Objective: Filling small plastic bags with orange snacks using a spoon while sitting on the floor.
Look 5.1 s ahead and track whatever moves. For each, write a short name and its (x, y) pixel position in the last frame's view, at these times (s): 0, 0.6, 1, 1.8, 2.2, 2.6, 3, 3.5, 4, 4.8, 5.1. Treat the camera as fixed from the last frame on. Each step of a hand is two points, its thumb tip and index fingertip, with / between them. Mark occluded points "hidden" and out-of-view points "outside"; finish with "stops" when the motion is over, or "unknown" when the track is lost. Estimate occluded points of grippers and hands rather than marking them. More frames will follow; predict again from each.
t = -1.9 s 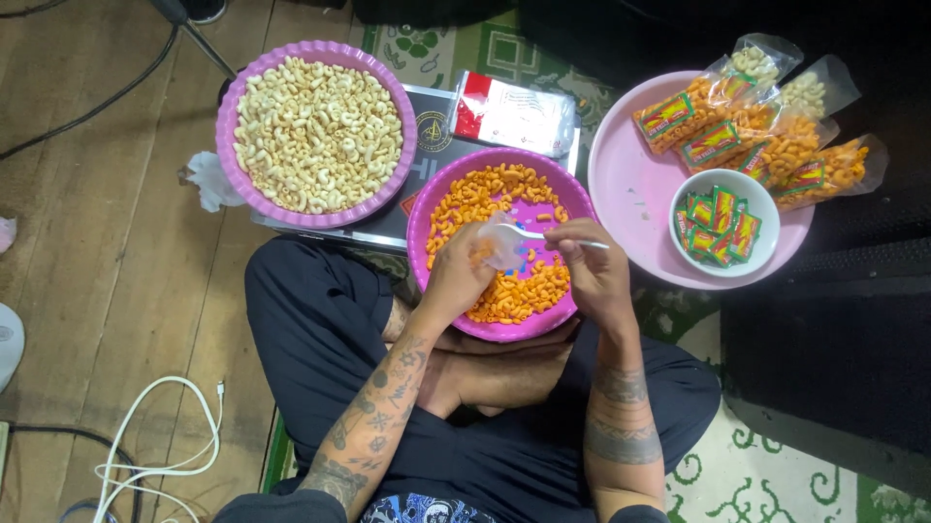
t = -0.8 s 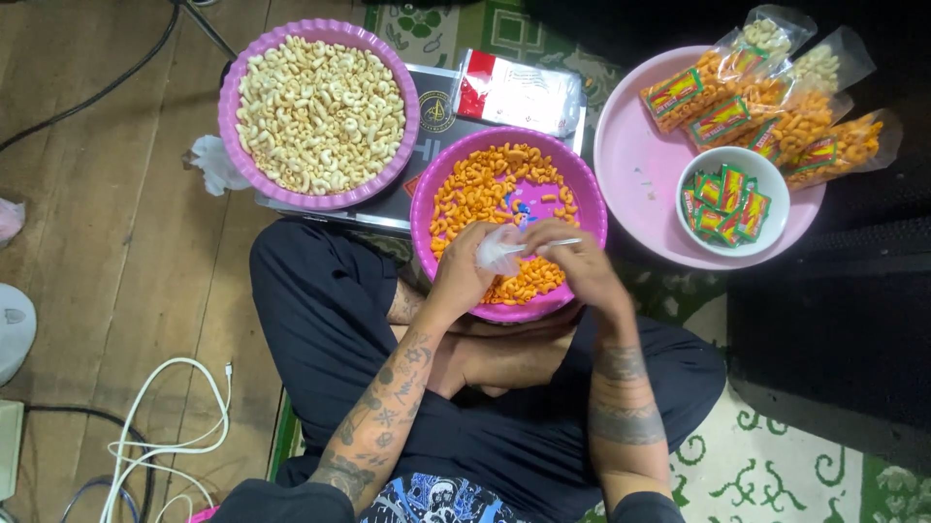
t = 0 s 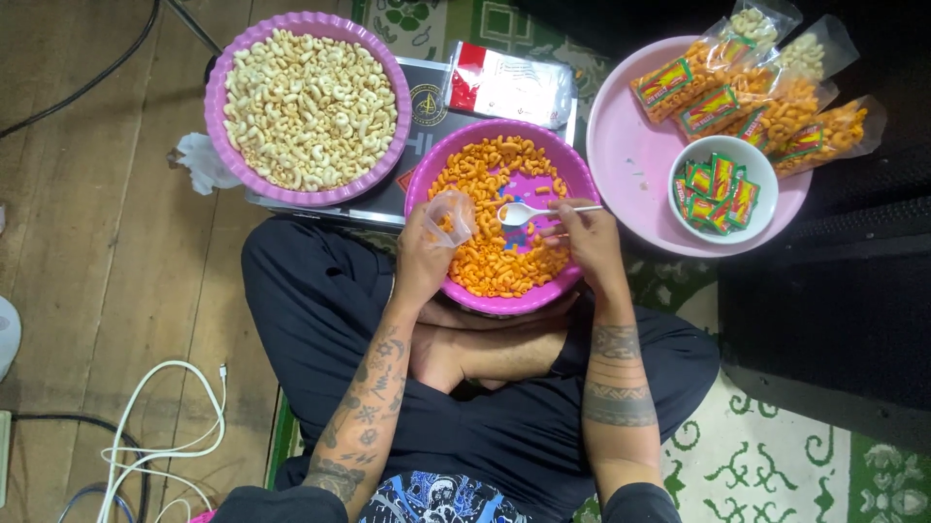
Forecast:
white plastic spoon: (547, 212) (540, 219) (534, 235) (557, 231) (547, 233) (537, 236) (537, 235) (549, 213) (557, 210) (542, 213) (536, 217)
small clear plastic bag: (449, 219) (484, 241) (490, 242) (498, 235) (495, 236) (495, 238) (493, 244) (420, 197) (437, 206) (445, 210) (447, 211)
left hand: (468, 230)/(449, 209) (481, 264)/(484, 233) (482, 260)/(497, 227) (484, 251)/(497, 221) (486, 251)/(497, 222) (491, 250)/(501, 228) (501, 258)/(502, 222) (446, 206)/(433, 186) (474, 231)/(449, 196) stops
right hand: (564, 209)/(553, 205) (561, 216)/(550, 211) (544, 237)/(537, 241) (570, 239)/(560, 239) (553, 238)/(544, 239) (543, 238)/(534, 239) (541, 236)/(533, 234) (553, 216)/(548, 207) (572, 208)/(565, 202) (545, 213)/(541, 205) (545, 215)/(536, 210)

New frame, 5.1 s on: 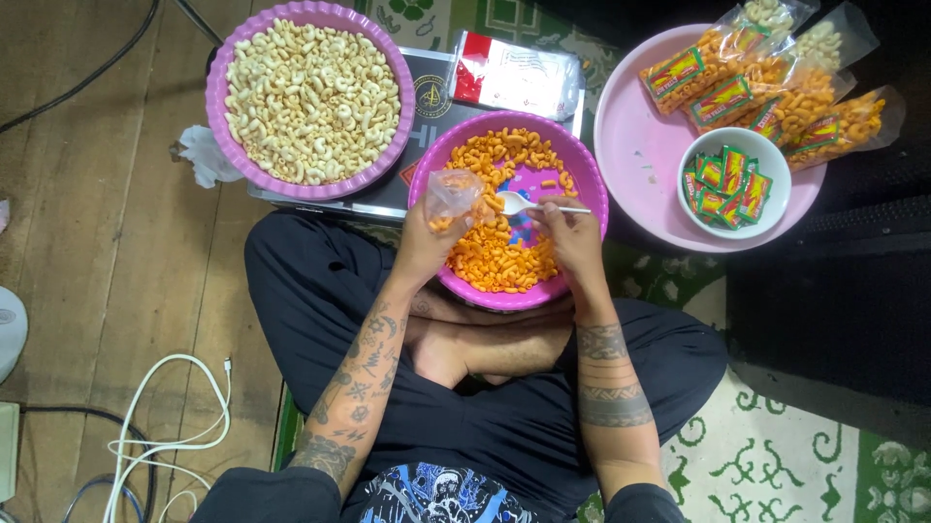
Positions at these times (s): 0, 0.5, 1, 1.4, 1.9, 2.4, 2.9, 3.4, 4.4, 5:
white plastic spoon: (543, 206) (571, 194) (537, 225) (544, 222) (542, 232) (552, 188) (547, 223) (561, 227) (560, 204) (590, 204)
small clear plastic bag: (451, 199) (474, 205) (500, 228) (501, 235) (507, 234) (509, 217) (501, 234) (503, 236) (442, 206) (486, 217)
left hand: (474, 223)/(455, 186) (479, 232)/(471, 202) (489, 242)/(504, 217) (489, 246)/(501, 217) (497, 249)/(505, 213) (499, 235)/(502, 204) (500, 248)/(494, 221) (501, 249)/(493, 219) (466, 222)/(451, 193) (485, 237)/(481, 207)
right hand: (551, 205)/(542, 199) (592, 193)/(586, 188) (538, 228)/(537, 226) (555, 220)/(542, 226) (539, 238)/(528, 239) (551, 184)/(544, 188) (548, 224)/(534, 222) (566, 227)/(553, 226) (565, 203)/(563, 205) (607, 196)/(604, 195)

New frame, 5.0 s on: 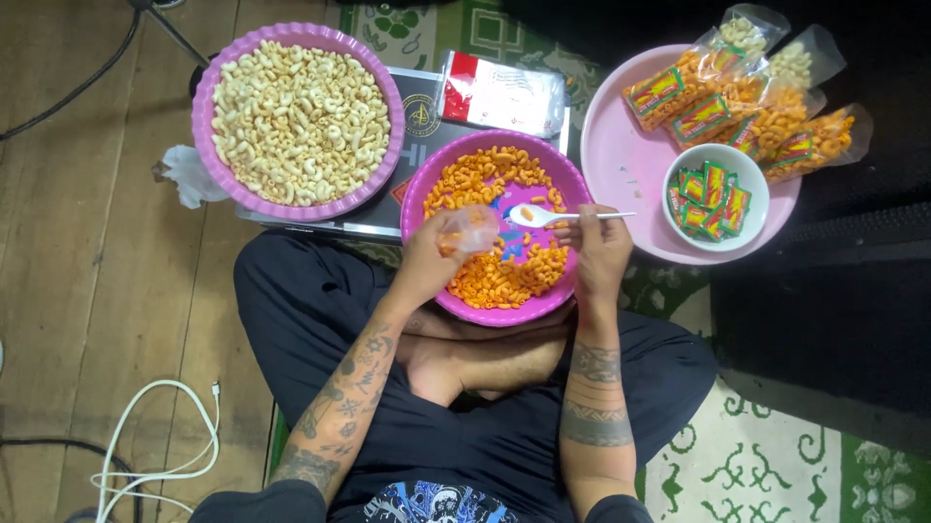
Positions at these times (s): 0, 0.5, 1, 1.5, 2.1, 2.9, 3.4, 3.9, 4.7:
white plastic spoon: (570, 216) (546, 226) (548, 208) (551, 207) (539, 236) (555, 220) (534, 234) (543, 231) (536, 229)
small clear plastic bag: (470, 231) (485, 238) (452, 223) (456, 222) (495, 245) (499, 230) (489, 232) (490, 230) (496, 241)
left hand: (470, 251)/(465, 222) (487, 259)/(485, 226) (446, 237)/(444, 217) (460, 245)/(452, 215) (492, 262)/(494, 227) (485, 251)/(467, 219) (460, 222)/(458, 209) (460, 210)/(465, 208) (507, 273)/(483, 216)
right hand: (586, 208)/(583, 207) (547, 226)/(545, 222) (553, 207)/(552, 199) (570, 200)/(561, 198) (534, 236)/(528, 244) (577, 216)/(565, 214) (539, 235)/(533, 230) (538, 234)/(533, 229) (535, 224)/(529, 219)

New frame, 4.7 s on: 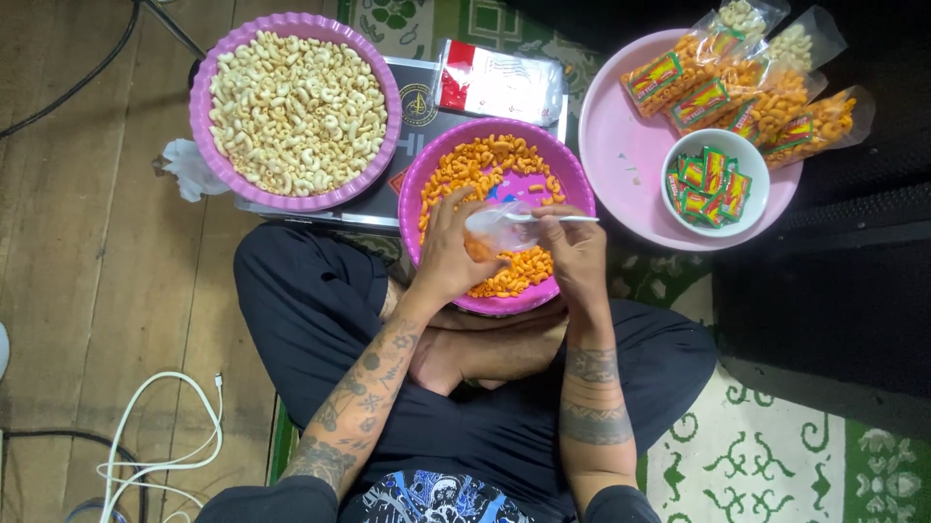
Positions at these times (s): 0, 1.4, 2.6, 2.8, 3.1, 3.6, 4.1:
white plastic spoon: (538, 218) (583, 213) (539, 231) (553, 227) (551, 231) (545, 230) (544, 225)
left hand: (510, 264)/(486, 206) (478, 238)/(464, 207) (513, 247)/(511, 224) (518, 263)/(511, 219) (510, 251)/(508, 217) (508, 245)/(506, 217) (498, 243)/(499, 212)
right hand: (537, 213)/(531, 208) (609, 202)/(590, 201) (535, 233)/(529, 231) (552, 226)/(542, 225) (550, 232)/(542, 231) (539, 233)/(530, 233) (540, 228)/(534, 226)

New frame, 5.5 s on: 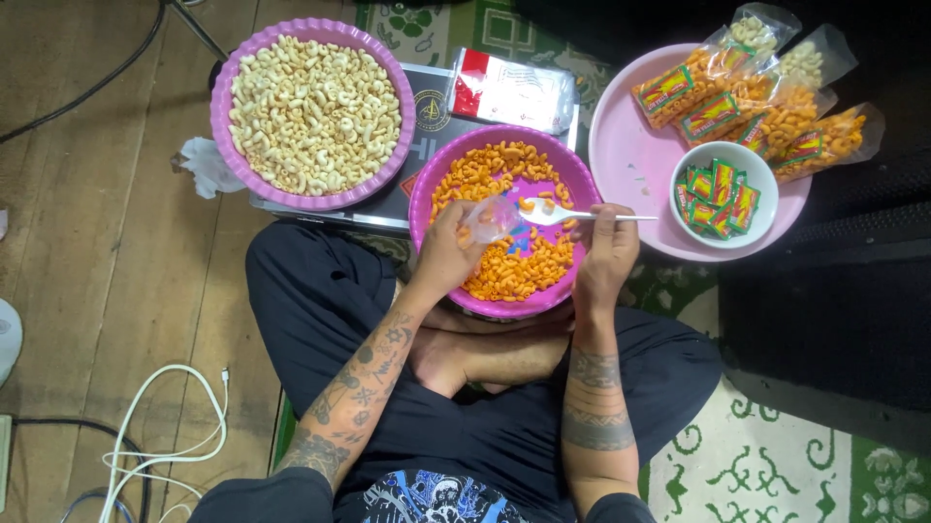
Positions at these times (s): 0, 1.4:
white plastic spoon: (585, 215) (544, 236)
small clear plastic bag: (489, 219) (504, 237)
left hand: (488, 239)/(482, 214) (500, 254)/(502, 227)
right hand: (613, 205)/(592, 205) (544, 238)/(542, 234)

